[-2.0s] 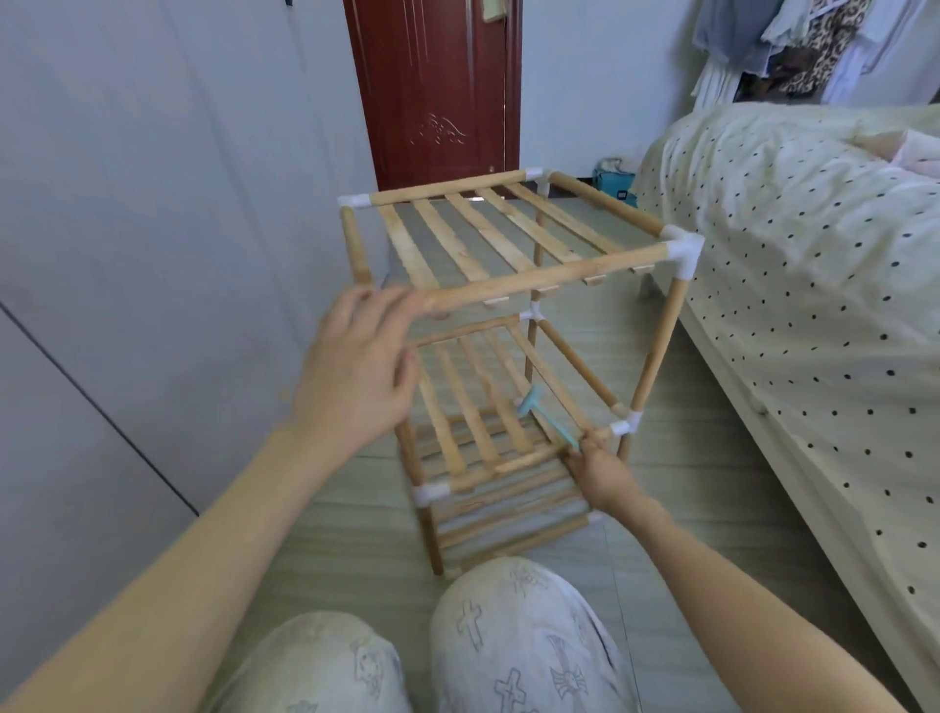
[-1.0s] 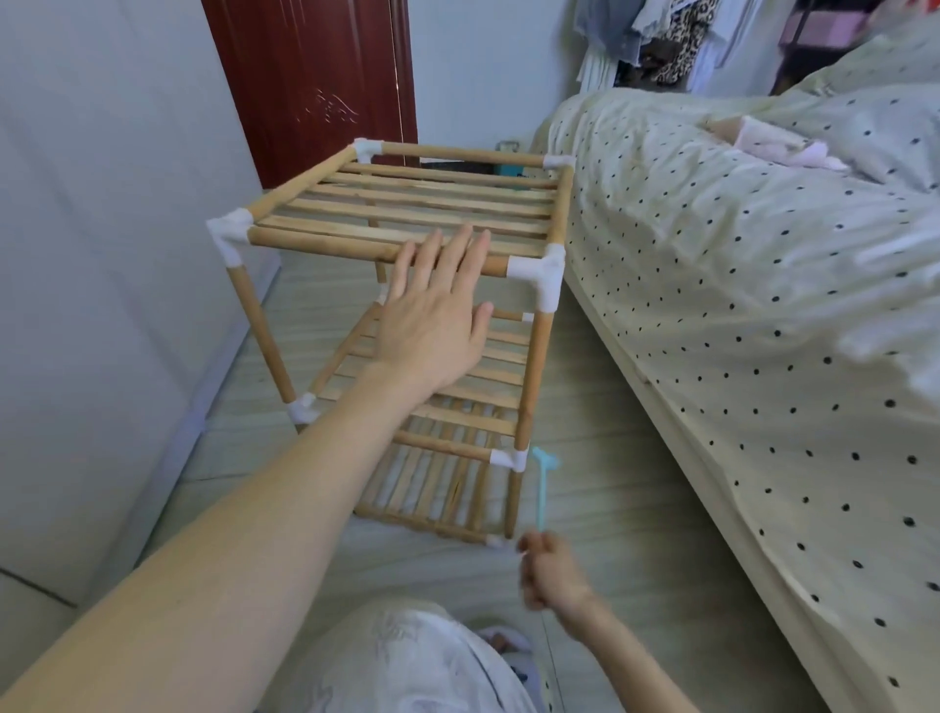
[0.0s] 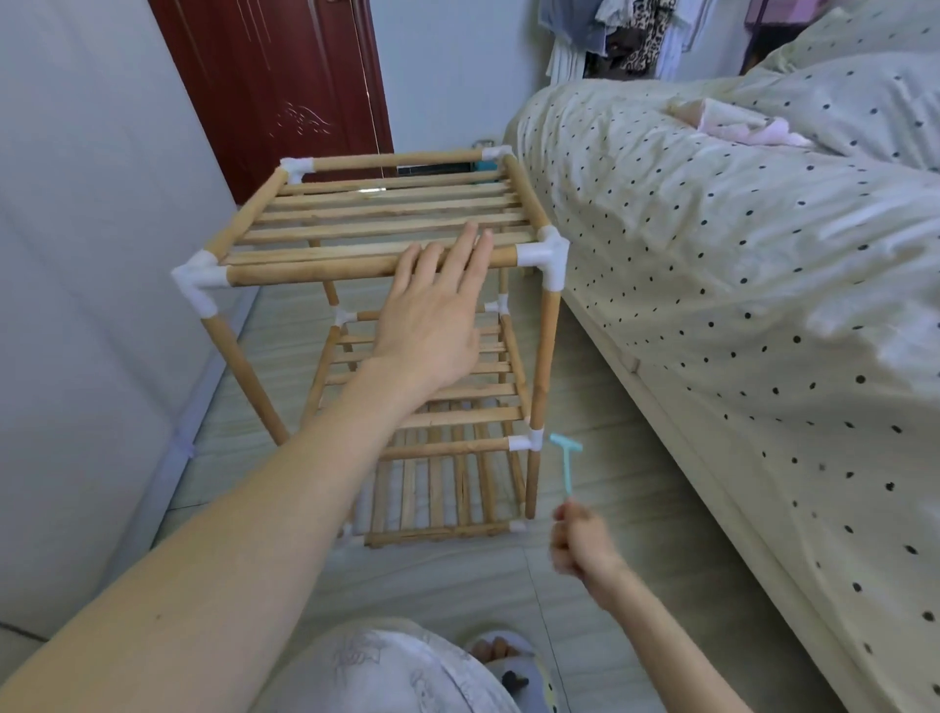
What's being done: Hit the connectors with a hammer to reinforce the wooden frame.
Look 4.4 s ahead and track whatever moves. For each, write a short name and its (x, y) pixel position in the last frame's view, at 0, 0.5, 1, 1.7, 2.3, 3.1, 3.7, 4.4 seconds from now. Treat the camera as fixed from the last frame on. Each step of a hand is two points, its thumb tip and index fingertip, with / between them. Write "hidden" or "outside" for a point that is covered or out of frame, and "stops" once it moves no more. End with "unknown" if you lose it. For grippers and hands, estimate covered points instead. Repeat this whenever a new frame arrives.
three-tier wooden slatted rack: (411, 353) (416, 347) (417, 348) (407, 353) (406, 353) (406, 358) (387, 364) (357, 343)
small teal hammer: (567, 468) (564, 467) (557, 472) (546, 436) (531, 471) (434, 452) (465, 390) (526, 405)
left hand: (472, 312)/(481, 217) (476, 315)/(485, 218) (478, 314)/(486, 217) (471, 317)/(476, 217) (475, 316)/(480, 216) (229, 323)/(237, 248) (342, 335)/(368, 278) (454, 305)/(482, 225)
right hand: (591, 504)/(577, 512) (588, 506)/(575, 510) (564, 511)/(549, 518) (545, 482)/(549, 494) (546, 491)/(548, 511) (466, 474)/(467, 469) (480, 420)/(472, 438) (548, 437)/(536, 468)

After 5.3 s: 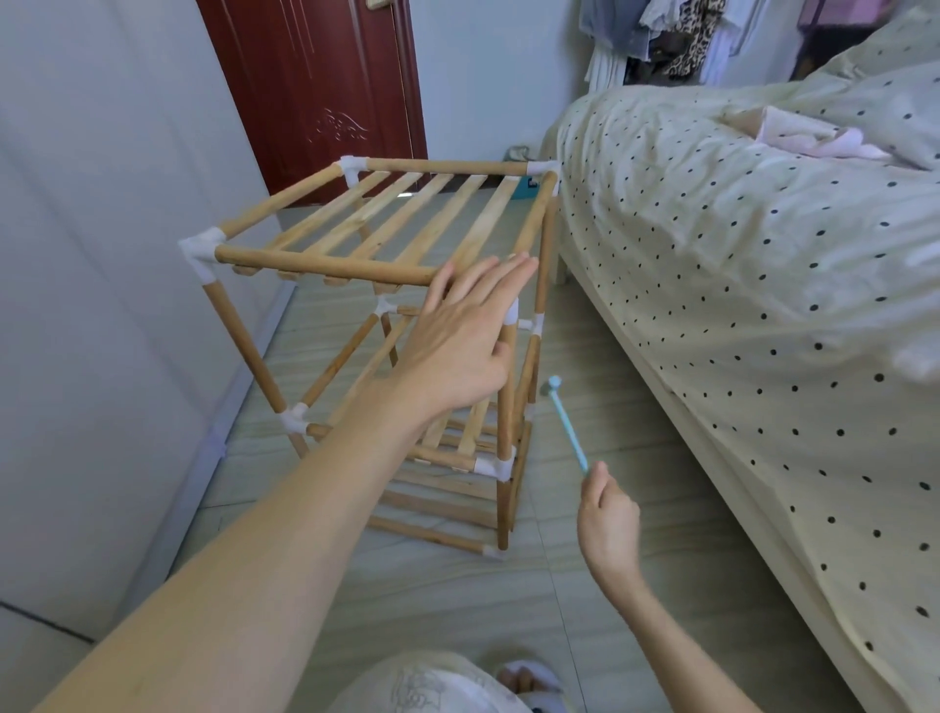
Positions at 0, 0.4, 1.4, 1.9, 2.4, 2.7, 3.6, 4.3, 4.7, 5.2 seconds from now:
three-tier wooden slatted rack: (399, 353) (400, 351) (406, 364) (401, 366) (401, 366) (400, 367) (378, 388) (340, 420) (349, 413) (346, 413)
small teal hammer: (567, 423) (560, 445) (585, 460) (566, 457) (618, 462) (567, 460) (547, 417) (560, 480) (543, 482) (547, 489)
left hand: (490, 335)/(533, 248) (490, 331)/(533, 246) (443, 304)/(427, 260) (434, 314)/(428, 257) (437, 317)/(430, 257) (434, 315)/(431, 251) (322, 345)/(335, 289) (496, 292)/(496, 228) (494, 296)/(497, 230) (492, 299)/(498, 231)
right hand: (600, 461)/(575, 501) (580, 485)/(567, 529) (618, 485)/(599, 501) (573, 506)/(569, 506) (602, 505)/(594, 502) (573, 493)/(568, 507) (515, 417)/(497, 416) (572, 521)/(567, 539) (563, 531)/(555, 541) (571, 534)/(566, 545)

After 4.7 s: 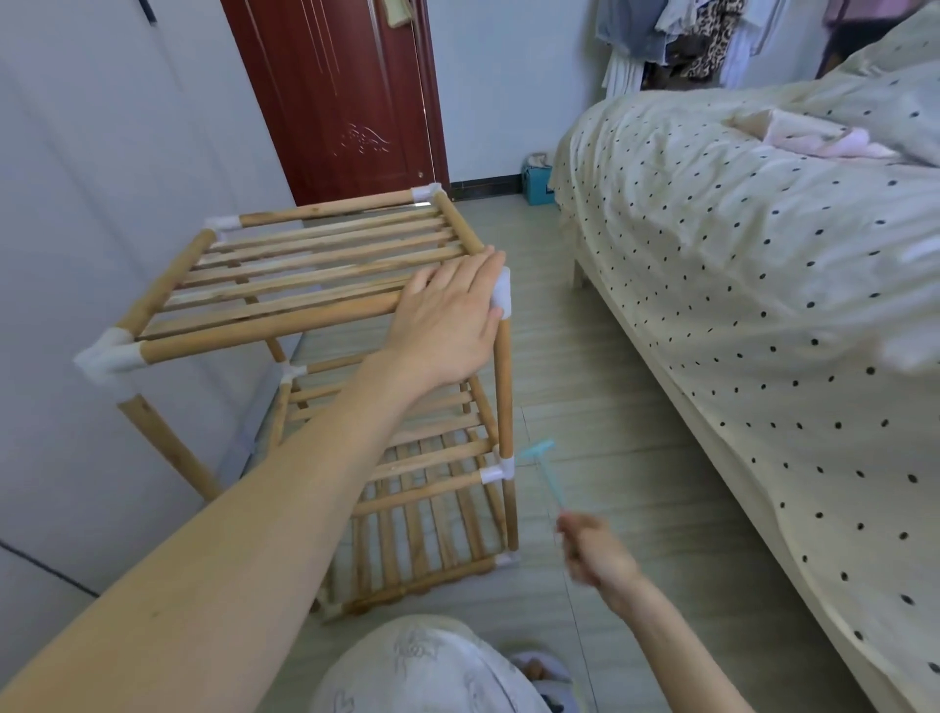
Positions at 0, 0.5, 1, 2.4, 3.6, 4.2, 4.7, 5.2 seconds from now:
three-tier wooden slatted rack: (364, 404) (362, 404) (362, 406) (352, 409) (387, 415) (389, 415) (389, 411) (409, 380)
small teal hammer: (549, 476) (554, 483) (545, 489) (519, 490) (656, 519) (559, 535) (535, 543) (542, 529)
left hand: (496, 297)/(499, 236) (494, 299)/(500, 237) (496, 298)/(502, 235) (492, 312)/(492, 239) (430, 473)/(434, 447) (430, 472)/(433, 445) (432, 466)/(435, 442) (468, 412)/(473, 382)
right hand: (569, 524)/(560, 532) (577, 526)/(571, 536) (563, 543)/(552, 552) (541, 523)/(551, 528) (610, 555)/(602, 550) (555, 573)/(546, 575) (546, 574)/(534, 583) (538, 558)/(526, 565)

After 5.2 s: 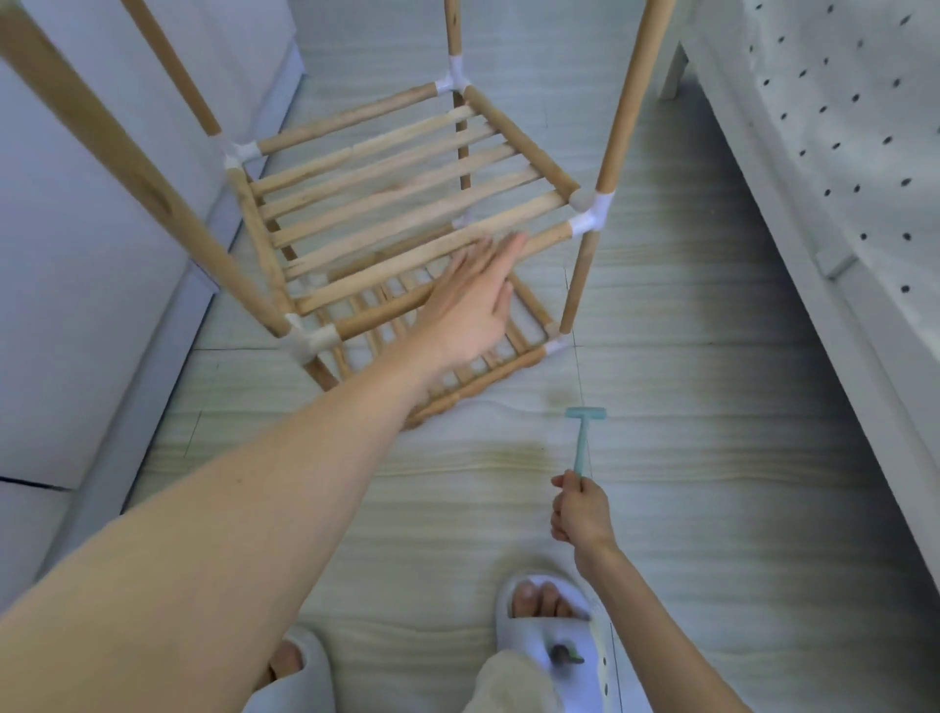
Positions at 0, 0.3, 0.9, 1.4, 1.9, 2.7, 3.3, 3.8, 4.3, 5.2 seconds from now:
three-tier wooden slatted rack: (411, 213) (401, 219) (423, 214) (450, 216) (450, 212) (453, 191) (387, 166) (362, 206) (371, 182) (271, 307)
small teal hammer: (582, 441) (569, 434) (549, 449) (669, 478) (599, 432) (639, 348) outside outside hidden outside
left hand: (505, 278)/(517, 228) (369, 415)/(388, 425) (458, 344)/(480, 281) (492, 333)/(509, 265) (504, 333)/(521, 259) (525, 238)/(509, 218) (371, 66)/(388, 109) (285, 84)/(340, 103) (117, 155)/(146, 189) outside
right hand: (571, 475)/(553, 482) (561, 466)/(541, 478) (560, 480)/(546, 497) (605, 487)/(588, 482) (581, 481)/(567, 473) (617, 382)/(601, 387) (822, 112)/(784, 137) outside unknown

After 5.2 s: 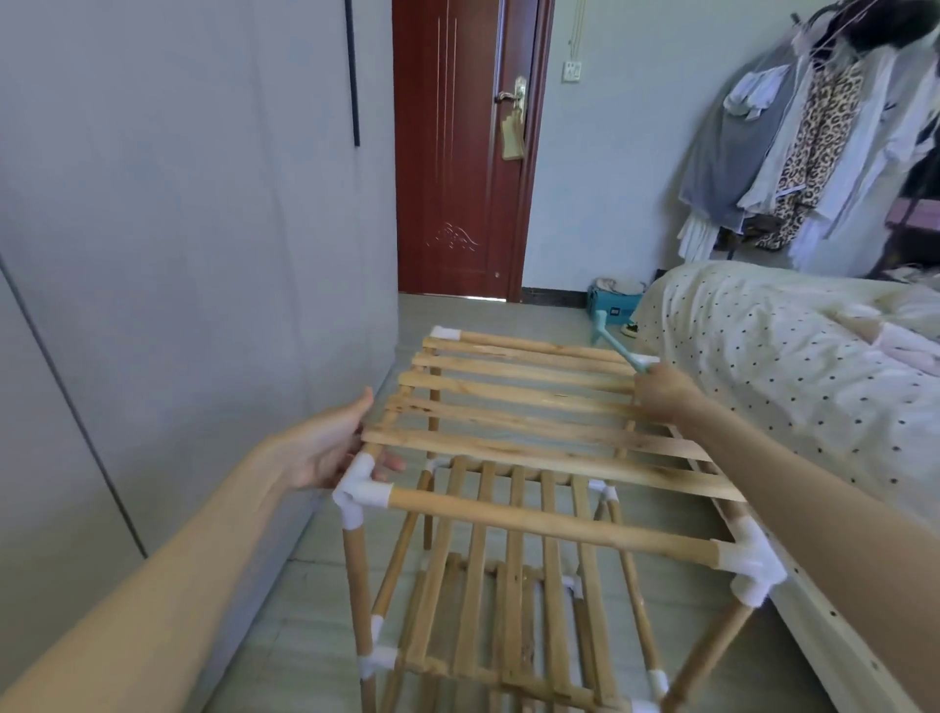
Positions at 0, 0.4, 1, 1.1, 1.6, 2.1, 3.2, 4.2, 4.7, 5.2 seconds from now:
three-tier wooden slatted rack: (521, 537) (514, 524) (498, 541) (490, 548) (493, 559) (501, 562) (508, 570) (495, 577) (493, 583) (498, 585)
small teal hammer: (618, 344) (650, 328) (693, 357) (733, 378) (777, 514) outside (782, 504) (396, 494) (385, 473) (476, 419)
left hand: (376, 388)/(396, 442) (386, 404)/(387, 429) (369, 408)/(362, 395) (388, 427)/(383, 400) (378, 433)/(379, 401) (378, 430)/(380, 401) (377, 417)/(390, 395) (352, 568)/(361, 560) stops
right hand: (642, 381)/(635, 385) (654, 364)/(643, 369) (712, 387)/(694, 391) (749, 423)/(729, 432) (840, 548)/(879, 615) outside/(939, 517) (801, 557)/(821, 624) (447, 498)/(467, 544) (454, 492)/(465, 530) (508, 473)/(506, 498)

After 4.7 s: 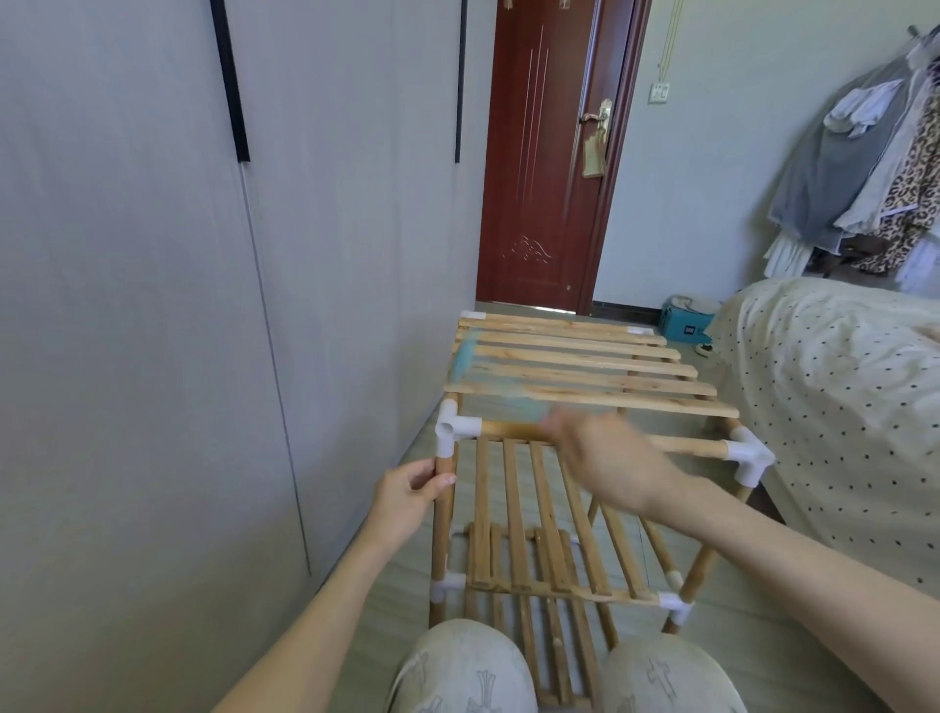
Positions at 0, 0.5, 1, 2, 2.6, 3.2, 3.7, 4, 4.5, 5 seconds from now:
three-tier wooden slatted rack: (561, 500) (564, 504) (597, 493) (621, 482) (655, 498) (629, 482) (644, 466) (631, 467) (627, 459) (631, 458)
small teal hammer: (495, 382) (561, 357) (612, 387) (575, 349) (743, 353) (765, 311) (756, 337) (729, 331) (814, 376) (817, 428)
left hand: (452, 475)/(459, 465) (451, 475)/(458, 465) (507, 483)/(515, 485) (464, 428)/(467, 390) (567, 439)/(560, 401) (615, 448)/(598, 444) (734, 467)/(715, 436) (620, 399)/(625, 398) (680, 395)/(672, 391) (654, 433)/(682, 367)
right hand: (544, 400)/(550, 429) (583, 398)/(579, 421) (640, 420)/(645, 394) (604, 383)/(615, 397) (774, 390)/(759, 424) (780, 338)/(755, 363) (757, 375)/(738, 389) (744, 362)/(727, 377) (852, 402)/(838, 432) (858, 453)/(861, 488)

